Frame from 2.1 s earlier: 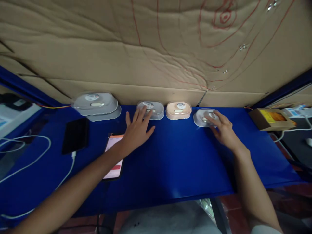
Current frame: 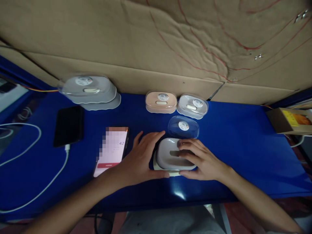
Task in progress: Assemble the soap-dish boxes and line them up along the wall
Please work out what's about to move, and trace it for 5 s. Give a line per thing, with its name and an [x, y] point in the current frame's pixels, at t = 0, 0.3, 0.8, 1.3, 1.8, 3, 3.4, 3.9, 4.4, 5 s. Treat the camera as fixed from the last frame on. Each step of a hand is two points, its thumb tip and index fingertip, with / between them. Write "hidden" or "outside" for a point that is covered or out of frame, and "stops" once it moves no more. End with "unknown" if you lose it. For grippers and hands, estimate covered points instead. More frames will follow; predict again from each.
grey slotted soap-dish tray: [175, 154] [180, 146] [177, 150] [175, 158] [172, 151] [174, 152] [175, 153] [152, 133] [166, 145] [169, 150]
clear lid with sticker: [183, 127] [183, 127] [183, 127] [183, 127] [183, 127] [183, 127] [183, 127] [185, 132] [172, 142] [173, 150]
cream soap-dish base: [171, 162] [168, 181] [158, 196] [166, 139] [169, 147] [171, 144] [176, 152] [153, 133] [166, 145] [170, 148]
left hand: [169, 175]/[166, 135] [159, 179]/[163, 163] [155, 171]/[155, 163] [157, 138]/[161, 134] [161, 149]/[166, 138] [163, 163]/[166, 140] [164, 158]/[167, 143] [136, 126]/[137, 123] [151, 134]/[160, 133] [155, 148]/[166, 137]
right hand: [180, 172]/[177, 158] [183, 168]/[181, 150] [179, 168]/[176, 153] [179, 173]/[175, 160] [178, 172]/[172, 151] [192, 150]/[187, 134] [195, 151]/[190, 135] [183, 145]/[187, 130] [183, 158]/[183, 133] [178, 168]/[180, 144]

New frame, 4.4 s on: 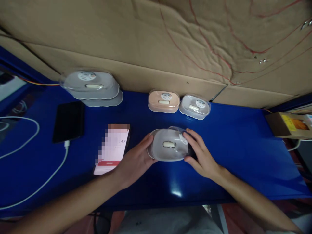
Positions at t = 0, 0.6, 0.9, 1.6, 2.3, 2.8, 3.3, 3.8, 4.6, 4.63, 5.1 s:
grey slotted soap-dish tray: [169, 145] [172, 149] [172, 150] [180, 142] [223, 118] [208, 108] [201, 107] stops
clear lid with sticker: [175, 142] [176, 150] [178, 152] [181, 139] [226, 114] [210, 104] [202, 104] stops
cream soap-dish base: [169, 144] [172, 148] [172, 149] [179, 141] [223, 118] [207, 108] [201, 107] stops
peach slotted soap-dish tray: [164, 103] [164, 103] [164, 103] [164, 103] [164, 103] [160, 126] [177, 156] [174, 159] [182, 141] [182, 141] [182, 138]
clear lid with sticker: [164, 99] [164, 99] [164, 99] [164, 99] [164, 99] [161, 121] [178, 153] [187, 128] [192, 123] stops
cream soap-dish base: [164, 102] [164, 102] [164, 102] [164, 102] [164, 102] [160, 126] [176, 155] [173, 158] [169, 170] [169, 172] [167, 158]
left hand: [155, 133]/[162, 132] [159, 147]/[169, 137] [171, 170]/[171, 138] [165, 143]/[164, 136] [157, 127]/[159, 115] [156, 134]/[159, 122] [167, 167]/[177, 141] [163, 174]/[175, 139] [162, 172]/[163, 155] [160, 173]/[163, 158] [159, 155]/[164, 143]
right hand: [185, 159]/[186, 134] [179, 168]/[183, 144] [180, 165]/[183, 151] [186, 158]/[185, 135] [226, 126]/[232, 114] [216, 120]/[222, 108] [182, 177]/[176, 147] [190, 145]/[190, 126] [184, 161]/[181, 141] [184, 160]/[181, 140] [189, 155]/[184, 148]

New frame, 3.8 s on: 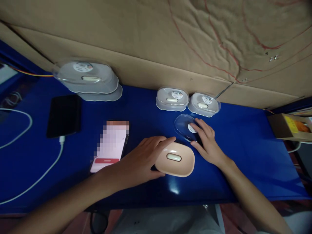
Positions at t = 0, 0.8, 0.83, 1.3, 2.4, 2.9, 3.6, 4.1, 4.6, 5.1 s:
peach slotted soap-dish tray: [175, 159] [183, 141] [183, 141] [183, 138] [173, 147] [165, 137] [169, 145] stops
clear lid with sticker: [189, 127] [194, 121] [194, 121] [194, 121] [194, 121] [193, 122] [174, 141] [173, 140] [173, 140] [173, 138]
cream soap-dish base: [174, 157] [168, 170] [169, 172] [168, 158] [173, 145] [166, 135] [170, 143] stops
left hand: [163, 173]/[176, 138] [161, 171]/[163, 154] [159, 172]/[162, 157] [159, 154]/[164, 142] [164, 146]/[170, 135] [155, 133]/[161, 124] [160, 132]/[175, 132] [163, 136]/[172, 134] [163, 134]/[172, 134] [158, 130]/[171, 133]
right hand: [191, 144]/[191, 125] [185, 161]/[182, 140] [185, 160]/[182, 140] [190, 155]/[185, 147] [185, 160]/[175, 154] [195, 134]/[198, 119] [184, 155]/[182, 142] [182, 157]/[182, 140] [183, 157]/[183, 142] [184, 157]/[186, 142]

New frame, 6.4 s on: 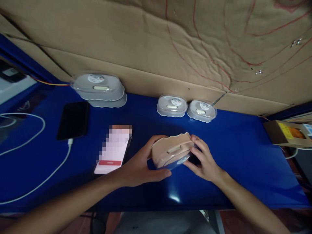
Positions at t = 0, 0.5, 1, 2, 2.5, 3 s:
grey slotted soap-dish tray: [172, 107] [172, 107] [172, 107] [148, 117] [171, 149] [171, 159]
clear lid with sticker: [173, 104] [173, 104] [173, 104] [148, 112] [172, 145] [173, 155]
cream soap-dish base: [172, 107] [172, 107] [172, 107] [148, 118] [171, 151] [171, 161]
grey slotted soap-dish tray: [201, 112] [201, 112] [201, 112] [201, 112] [201, 112] [169, 110]
clear lid with sticker: [202, 109] [202, 109] [202, 109] [202, 109] [202, 109] [169, 105]
cream soap-dish base: [201, 112] [201, 112] [201, 112] [201, 112] [201, 112] [169, 110]
peach slotted soap-dish tray: [171, 149] [181, 141] [222, 131] [206, 114] [205, 113] [202, 113]
clear lid with sticker: [174, 157] [183, 139] [224, 127] [208, 110] [206, 109] [202, 109]
cream soap-dish base: [172, 149] [180, 140] [221, 131] [205, 113] [205, 112] [202, 112]
left hand: [170, 170]/[169, 140] [166, 150]/[163, 128] [165, 151]/[169, 144] [154, 130]/[156, 118] [165, 166]/[176, 160] [169, 175]/[182, 164]
right hand: [186, 159]/[192, 148] [188, 155]/[191, 133] [224, 139]/[231, 124] [209, 126]/[212, 113] [205, 126]/[212, 114] [176, 126]/[166, 116]

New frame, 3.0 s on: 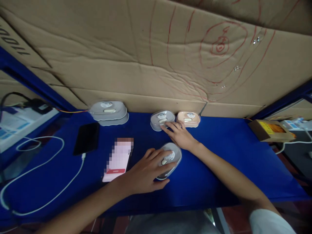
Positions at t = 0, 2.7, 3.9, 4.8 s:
grey slotted soap-dish tray: [167, 162] [172, 152] [164, 165] [143, 135]
clear lid with sticker: [168, 159] [170, 133] [170, 133] [171, 145]
cream soap-dish base: [167, 164] [159, 159] [159, 144] [144, 134]
left hand: [166, 176]/[176, 164] [153, 163]/[159, 144] [150, 141]/[156, 138] [131, 132]/[135, 126]
right hand: [170, 134]/[160, 127] [176, 161]/[173, 153] [173, 173]/[167, 174] [173, 160]/[171, 147]

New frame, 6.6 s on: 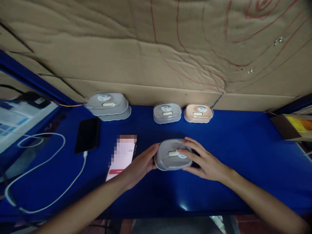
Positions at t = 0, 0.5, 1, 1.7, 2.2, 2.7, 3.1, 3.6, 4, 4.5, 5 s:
grey slotted soap-dish tray: [173, 155] [222, 130] [211, 118] [191, 116] stops
clear lid with sticker: [175, 153] [225, 128] [213, 115] [193, 113] stops
cream soap-dish base: [173, 155] [222, 131] [211, 118] [191, 116] stops
grey slotted soap-dish tray: [167, 114] [168, 114] [173, 146] [176, 158] [174, 166] [178, 163] [185, 156] [180, 154] [175, 171] [174, 159] [159, 137]
clear lid with sticker: [167, 110] [169, 110] [174, 143] [177, 154] [186, 134] stops
cream soap-dish base: [167, 113] [169, 114] [173, 146] [176, 156] [174, 165] [176, 172] [170, 185] [168, 174] [167, 146] [174, 157] [159, 135]
left hand: [160, 143]/[167, 144] [167, 125]/[166, 110] [166, 155]/[169, 144] [168, 172]/[173, 142] [161, 182]/[171, 149] [172, 183]/[172, 142] [158, 189]/[165, 164] [160, 170]/[165, 159] [160, 140]/[164, 137] [169, 159]/[174, 147] [146, 129]/[152, 128]
right hand: [185, 167]/[178, 151] [229, 138]/[225, 126] [220, 125]/[217, 114] [184, 173]/[178, 150] [191, 149]/[188, 134] [185, 182]/[182, 166] [191, 173]/[190, 160] [188, 175]/[182, 161] [185, 193]/[179, 171] [185, 169]/[177, 162] [189, 148]/[188, 133]

